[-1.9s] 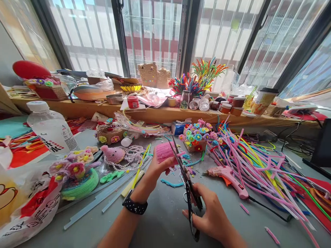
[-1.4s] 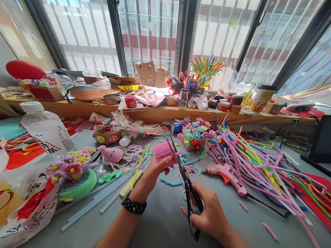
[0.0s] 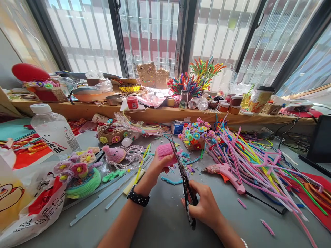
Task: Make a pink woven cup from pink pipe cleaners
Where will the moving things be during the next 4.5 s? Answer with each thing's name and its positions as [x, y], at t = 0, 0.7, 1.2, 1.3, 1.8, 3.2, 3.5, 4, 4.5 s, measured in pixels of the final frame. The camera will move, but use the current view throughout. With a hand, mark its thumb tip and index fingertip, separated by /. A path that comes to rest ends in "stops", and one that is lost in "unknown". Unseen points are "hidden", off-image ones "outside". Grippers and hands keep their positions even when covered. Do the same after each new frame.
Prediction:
pink woven cup: [166, 152] [169, 153] [172, 153] [172, 153] [178, 164] [176, 156] [172, 153] stops
black-handled scissors: [186, 183] [185, 179] [183, 182] [178, 184] [176, 190] stops
right hand: [185, 201]/[190, 201] [185, 195]/[190, 199] [182, 191]/[187, 197] [178, 196]/[183, 200] [185, 178]/[185, 151] [199, 167]/[203, 151] [235, 161]/[237, 164] [244, 159]/[238, 155] [224, 154]/[224, 155]

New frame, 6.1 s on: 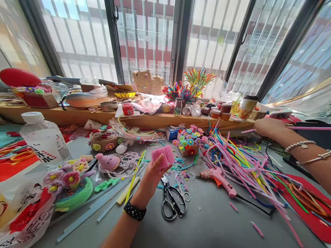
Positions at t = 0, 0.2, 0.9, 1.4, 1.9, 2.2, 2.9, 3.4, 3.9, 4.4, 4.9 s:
pink woven cup: [163, 157] [165, 158] [169, 159] [169, 161] [173, 165] [174, 165] [169, 162] [173, 166] [173, 165] [176, 162] [178, 162]
long pink pipe cleaner: [295, 128] [254, 139] [189, 211] [181, 205] [182, 208] [183, 211] [180, 212] [169, 220] [163, 221] [165, 225] [170, 227]
left hand: [163, 154]/[166, 151] [164, 155]/[168, 152] [169, 159]/[168, 152] [173, 163]/[165, 152] [180, 168]/[167, 151] [182, 171]/[167, 152] [177, 164]/[163, 150] [181, 179]/[168, 148] [181, 180]/[165, 150] [180, 172]/[175, 153] [179, 169]/[176, 156]
right hand: [247, 118]/[249, 122] [236, 118]/[237, 128] [173, 171]/[170, 184] [178, 171]/[178, 183] [173, 156]/[174, 158] [174, 154]/[175, 160] [171, 163]/[168, 155] [177, 173]/[181, 173] [179, 173]/[182, 172] [184, 160]/[186, 163] [186, 160]/[187, 163]

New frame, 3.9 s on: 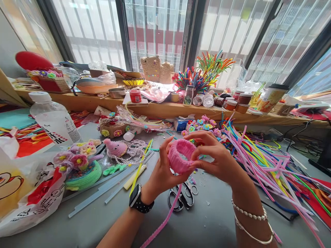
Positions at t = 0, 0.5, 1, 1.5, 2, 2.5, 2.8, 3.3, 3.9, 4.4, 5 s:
pink woven cup: [183, 156] [185, 153] [187, 153] [186, 164] [186, 161] [183, 146] [180, 154] [176, 151] [183, 157] [171, 146] [165, 144]
long pink pipe cleaner: [170, 215] [172, 218] [177, 221] [189, 220] [211, 211] [204, 158] [200, 162] [211, 152] [216, 144] [206, 109] [186, 105]
pink hot glue gun: [240, 175] [240, 175] [240, 175] [240, 175] [240, 175] [240, 175] [240, 175] [240, 175] [240, 175] [240, 175] [227, 171]
left hand: [190, 172]/[174, 139] [189, 164]/[184, 143] [189, 161]/[186, 146] [190, 172]/[189, 155] [191, 167]/[187, 152] [184, 153]/[178, 140] [184, 157]/[180, 139] [181, 153]/[179, 142] [181, 152]/[186, 146] [163, 139]/[174, 138] [158, 139]/[165, 135]
right hand: [189, 166]/[192, 164] [196, 152]/[197, 155] [198, 151]/[198, 155] [193, 166]/[198, 166] [190, 152]/[188, 153] [187, 162]/[186, 134] [185, 167]/[178, 144] [201, 153]/[199, 147] [213, 144]/[208, 145] [255, 143]/[254, 142] [227, 176]/[229, 176]

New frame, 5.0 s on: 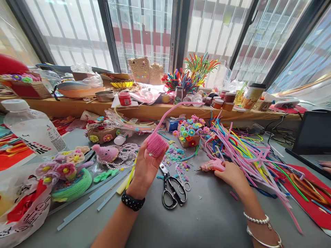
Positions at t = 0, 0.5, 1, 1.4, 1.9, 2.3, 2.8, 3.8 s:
pink woven cup: [157, 145] [161, 147] [176, 154] stops
long pink pipe cleaner: [175, 107] [186, 116] [200, 138] stops
pink hot glue gun: [216, 166] [211, 138] [209, 145] [208, 146] [209, 146] [211, 146] [213, 146] [215, 145]
left hand: [149, 142]/[156, 137] [157, 144]/[159, 138] [175, 151]/[174, 145] [177, 152]/[175, 146] [176, 152]/[175, 146] stops
right hand: [217, 171]/[219, 171] [209, 146]/[215, 145] [208, 153]/[214, 149] [208, 153]/[214, 148] [211, 154]/[213, 150] [213, 153]/[215, 149] [215, 153]/[217, 150] [218, 152]/[219, 152]

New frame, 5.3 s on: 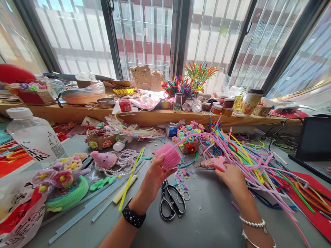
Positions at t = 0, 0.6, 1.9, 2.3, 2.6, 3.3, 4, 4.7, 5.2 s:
pink woven cup: [169, 156] [180, 165] [184, 170] [184, 170] [185, 171] [186, 171] [185, 172] stops
long pink pipe cleaner: [206, 134] [227, 156] [230, 157] [229, 158] [230, 163] stops
pink hot glue gun: [216, 164] [223, 173] stops
left hand: [165, 156]/[167, 147] [180, 166]/[177, 154] [188, 178]/[182, 159] [187, 175]/[184, 160] [188, 176]/[185, 158] [188, 177]/[186, 160] [188, 175]/[185, 161] [189, 174]/[186, 163] [192, 177]/[185, 162]
right hand: [217, 169]/[220, 172] [209, 160]/[201, 154] [208, 161]/[207, 163] [206, 160]/[202, 156] [197, 177]/[192, 154] [197, 175]/[190, 156] [196, 175]/[188, 157] [193, 168]/[188, 160] [196, 166]/[188, 160]

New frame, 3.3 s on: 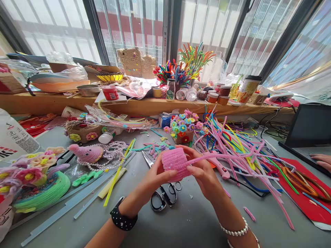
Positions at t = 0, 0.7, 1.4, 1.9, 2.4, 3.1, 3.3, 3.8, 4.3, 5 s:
pink woven cup: [175, 163] [174, 165] [175, 165] [175, 166] [173, 167] [172, 166] [167, 162] [159, 158] [145, 149] [122, 144]
black-handled scissors: [161, 189] [161, 189] [161, 189] [161, 189] [161, 189] [161, 189] [161, 189] [158, 189] [156, 185] [179, 168]
long pink pipe cleaner: [223, 156] [222, 157] [222, 155] [222, 155] [221, 155] [223, 159] [220, 155] [215, 144] [179, 109] [138, 100]
left hand: [177, 170]/[177, 151] [177, 167]/[176, 152] [179, 167]/[177, 155] [182, 170]/[176, 153] [183, 167]/[173, 155] [183, 167]/[174, 154] [175, 163]/[171, 150] [161, 160]/[166, 156] [144, 145]/[149, 142] [118, 139]/[119, 136]
right hand: [187, 167]/[180, 147] [185, 167]/[178, 148] [183, 160]/[179, 151] [186, 158]/[179, 151] [185, 158]/[178, 153] [189, 159]/[177, 150] [194, 164]/[180, 149] [158, 197]/[162, 189] [159, 193]/[160, 187] [180, 175]/[182, 179]

